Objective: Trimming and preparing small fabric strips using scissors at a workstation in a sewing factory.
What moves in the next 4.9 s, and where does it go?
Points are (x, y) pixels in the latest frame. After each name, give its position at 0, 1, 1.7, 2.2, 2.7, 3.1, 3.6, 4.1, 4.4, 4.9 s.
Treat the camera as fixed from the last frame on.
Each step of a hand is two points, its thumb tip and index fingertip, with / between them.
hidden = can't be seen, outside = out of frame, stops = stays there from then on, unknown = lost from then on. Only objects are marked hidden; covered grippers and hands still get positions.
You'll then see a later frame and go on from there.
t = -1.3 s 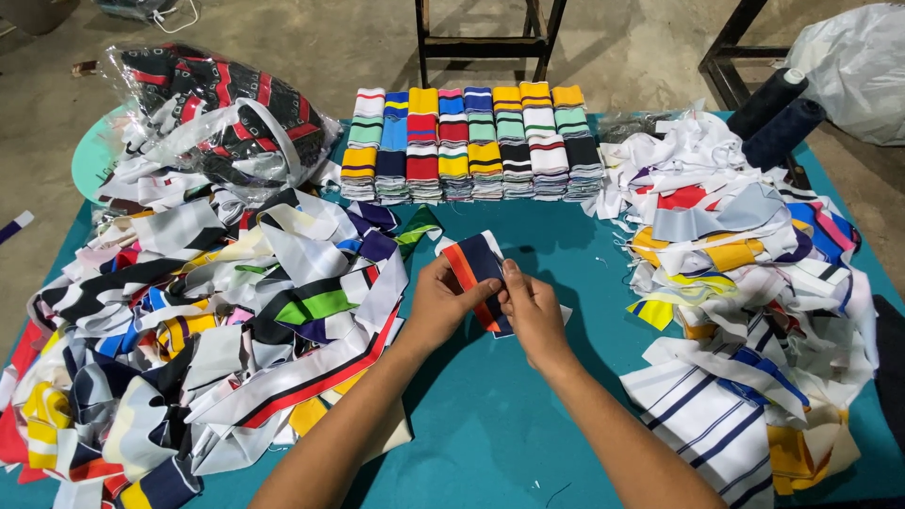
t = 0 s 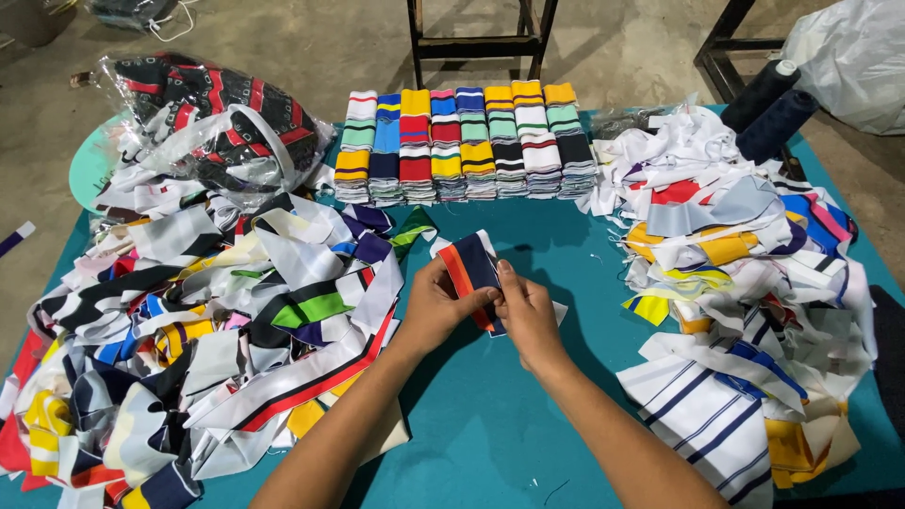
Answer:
small black thread snips: (499, 271) (499, 265) hidden hidden hidden hidden hidden (535, 264) (513, 272) (522, 284)
left hand: (497, 292)/(483, 273) (498, 302)/(486, 269) (499, 314)/(489, 279) (501, 314)/(493, 268) (497, 322)/(492, 282) (498, 325)/(493, 282) (500, 325)/(497, 277) (497, 322)/(478, 229) (497, 308)/(491, 287) (424, 249)/(420, 240)
right hand: (501, 263)/(491, 300) (502, 261)/(507, 306) (498, 259)/(503, 302) (498, 259)/(506, 304) (500, 261)/(510, 304) (498, 263)/(510, 305) (497, 262)/(507, 307) (509, 252)/(510, 278) (474, 283)/(497, 294) (491, 322)/(504, 313)

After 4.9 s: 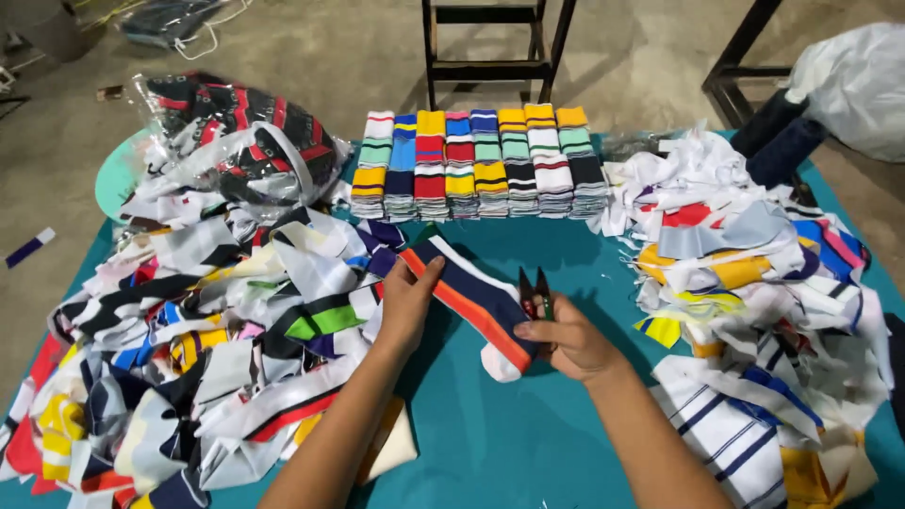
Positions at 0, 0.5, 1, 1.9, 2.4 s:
navy, orange and white striped fabric strip: (471, 300) (507, 308) (491, 309) (488, 314) (511, 306)
small black thread snips: (536, 301) (549, 279) (526, 285) (536, 281) (564, 267)
left hand: (437, 265)/(432, 256) (472, 274)/(482, 299) (476, 277)/(483, 287) (482, 284)/(482, 266) (497, 293)/(488, 338)
right hand: (504, 337)/(517, 329) (511, 295)/(527, 298) (497, 300)/(505, 304) (505, 290)/(501, 286) (532, 276)/(530, 269)

